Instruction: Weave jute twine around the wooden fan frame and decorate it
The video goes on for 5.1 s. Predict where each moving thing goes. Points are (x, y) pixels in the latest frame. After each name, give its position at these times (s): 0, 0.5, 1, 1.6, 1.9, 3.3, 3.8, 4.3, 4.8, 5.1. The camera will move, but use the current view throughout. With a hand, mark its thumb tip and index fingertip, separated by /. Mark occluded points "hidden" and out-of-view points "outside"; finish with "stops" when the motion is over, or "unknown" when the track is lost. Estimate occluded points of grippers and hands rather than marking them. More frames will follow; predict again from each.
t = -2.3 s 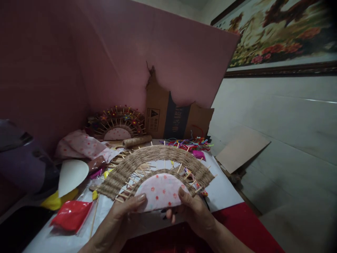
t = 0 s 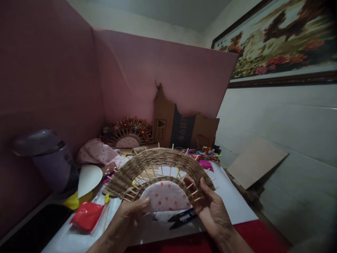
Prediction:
woven jute fan with pink dotted center: (162, 179) (160, 176) (157, 176) (164, 170) (181, 166) (198, 156) (218, 153) (218, 152) (215, 153) (223, 151)
left hand: (154, 198)/(159, 186) (150, 194)/(156, 183) (145, 191)/(148, 180) (152, 190)/(156, 181) (164, 210)/(162, 196) (143, 187)/(145, 185) (142, 184)/(141, 186) (148, 192)/(148, 196) (148, 190)/(145, 200) (149, 188)/(144, 202)
right hand: (199, 179)/(194, 173) (206, 176)/(197, 169) (220, 170)/(201, 168) (181, 196)/(174, 189) (196, 176)/(193, 173) (206, 172)/(206, 170) (224, 169)/(222, 169) (226, 169)/(223, 168) (227, 169)/(222, 168) (234, 167)/(227, 167)

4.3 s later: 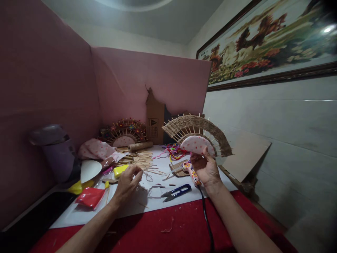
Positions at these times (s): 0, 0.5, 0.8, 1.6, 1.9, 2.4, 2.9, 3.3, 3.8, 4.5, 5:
woven jute fan with pink dotted center: (197, 135) (195, 136) (202, 134) (197, 133) (165, 148) (137, 143) (117, 138) (121, 140) (123, 143) (118, 144) (103, 140)
dark blue thread snips: (176, 193) (176, 193) (176, 193) (176, 193) (176, 193) (176, 193) (178, 169) (150, 158) (156, 158) stops
floral-patterned glue gun: (192, 173) (192, 173) (192, 173) (192, 173) (192, 173) (192, 173) (192, 173) (192, 173) (202, 185) (213, 184) (213, 184)
small brown cardboard piece: (179, 170) (179, 170) (179, 170) (179, 170) (179, 170) (179, 170) (181, 173) (183, 175) (185, 179) (195, 187) (195, 187)
short scrap of jute twine: (149, 177) (149, 177) (149, 177) (149, 177) (149, 177) (149, 177) (149, 177) (149, 177) (149, 177) (149, 177) (147, 159)
left hand: (143, 172)/(142, 176) (142, 170)/(140, 178) (143, 168)/(139, 180) (144, 168)/(142, 166) (153, 171)/(156, 167) (126, 156)/(127, 151) (107, 152)/(108, 145) (111, 153)/(112, 147) (114, 154)/(115, 149) (110, 154)/(112, 148) (97, 150)/(97, 148)
right hand: (204, 146)/(202, 148) (204, 147)/(202, 147) (210, 145)/(206, 146) (204, 146)/(201, 149) (175, 161)/(174, 163) (186, 180)/(179, 178) (182, 173)/(178, 172) (156, 159)/(156, 158) (175, 174)/(176, 177) (191, 171)/(188, 173) (144, 175)/(147, 168)

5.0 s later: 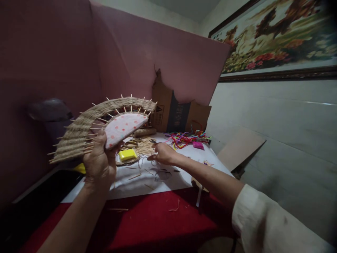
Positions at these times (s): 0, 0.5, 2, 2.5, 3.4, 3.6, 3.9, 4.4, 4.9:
woven jute fan with pink dotted center: (113, 121) (109, 121) (154, 149) (156, 167) stops
short scrap of jute twine: (153, 144) (152, 128) hidden hidden hidden hidden hidden hidden hidden
left hand: (107, 131)/(107, 129) (104, 131)/(104, 130) (148, 156)/(149, 154) (150, 173)/(147, 170) (150, 192)/(150, 185) (148, 199)/(148, 193) (148, 197)/(143, 189) (139, 214)/(139, 202) (148, 188)/(144, 182)
right hand: (150, 159)/(152, 154) (158, 127)/(158, 130) (199, 210)/(191, 199) (212, 206)/(203, 201) (206, 199)/(205, 198) (205, 197)/(203, 196) (201, 194)/(197, 192) (169, 191)/(164, 173) (176, 188)/(164, 163)

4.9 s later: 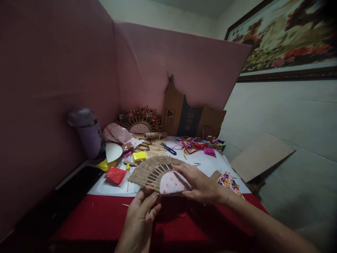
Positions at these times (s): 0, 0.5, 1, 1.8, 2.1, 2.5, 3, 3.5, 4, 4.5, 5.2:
woven jute fan with pink dotted center: (166, 174) (162, 152) (163, 177) (167, 176) (167, 176) (167, 176) (167, 176) (167, 176) (167, 176) (167, 176) (169, 168)
small lump of yellow clay: (127, 167) (127, 167) (127, 167) (127, 147) (130, 142) (167, 159) (166, 161) (166, 163) (163, 161) (153, 227) (151, 205)
tiny yellow clay bead: hidden hidden hidden hidden hidden hidden hidden (190, 161) (187, 171) hidden hidden
left hand: (157, 190)/(154, 184) (166, 166)/(166, 164) (165, 204)/(165, 210) (130, 153)/(130, 153) (133, 142)/(132, 142) (169, 157)/(169, 160) (175, 174)/(171, 175) (169, 162)/(169, 162) (164, 158)/(166, 158) (162, 216)/(161, 210) (156, 201)/(151, 185)
right hand: (184, 193)/(173, 168) (173, 174)/(170, 152) (174, 200)/(171, 174) (188, 200)/(183, 188) (185, 202)/(181, 191) (178, 180)/(175, 171) (176, 177)/(171, 178) (192, 158)/(190, 165) (190, 169)/(188, 170) (192, 177)/(190, 184) (190, 183)/(188, 190)

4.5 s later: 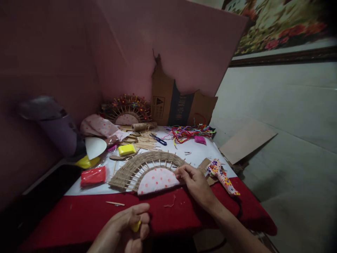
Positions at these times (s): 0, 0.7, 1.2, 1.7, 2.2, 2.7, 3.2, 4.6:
woven jute fan with pink dotted center: (153, 169) (155, 163) (154, 159) (153, 136) (145, 128) (141, 129) stops
small lump of yellow clay: (136, 226) (137, 202) (142, 186) (139, 172) (136, 162) (133, 152) stops
tiny yellow clay bead: hidden hidden hidden hidden hidden hidden (203, 132) (194, 133)
left hand: (146, 213)/(146, 206) (141, 198)/(136, 181) (151, 168)/(148, 169) (147, 151)/(146, 148) (137, 143)/(136, 141) (133, 147)/(134, 144) stops
right hand: (180, 168)/(177, 176) (177, 175)/(175, 182) (180, 176)/(179, 184) (193, 157)/(192, 154) (201, 128)/(198, 126) (200, 127)/(197, 127) (206, 128)/(200, 131) (195, 132)/(194, 131)

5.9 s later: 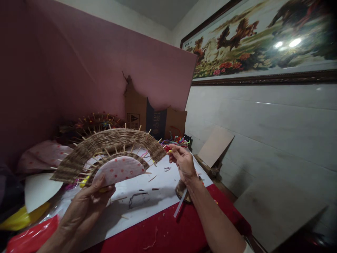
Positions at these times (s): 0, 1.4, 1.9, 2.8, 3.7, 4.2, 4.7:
woven jute fan with pink dotted center: (113, 157) (117, 159) (117, 159) (116, 156) (116, 160) (116, 164) (116, 167)
small lump of yellow clay: (104, 190) (105, 193) (104, 193) (107, 190) (111, 200) (111, 198) (96, 217)
left hand: (104, 182)/(105, 178) (108, 182)/(108, 181) (108, 182)/(108, 178) (104, 177)/(106, 171) (107, 177)/(115, 172) (108, 178)/(113, 179) (102, 178)/(101, 186)
right hand: (172, 148)/(170, 147) (167, 153)/(168, 154) (168, 152)/(168, 153) (166, 159)/(163, 160) (118, 202)/(115, 205) (119, 198)/(112, 203) (96, 221)/(98, 225)

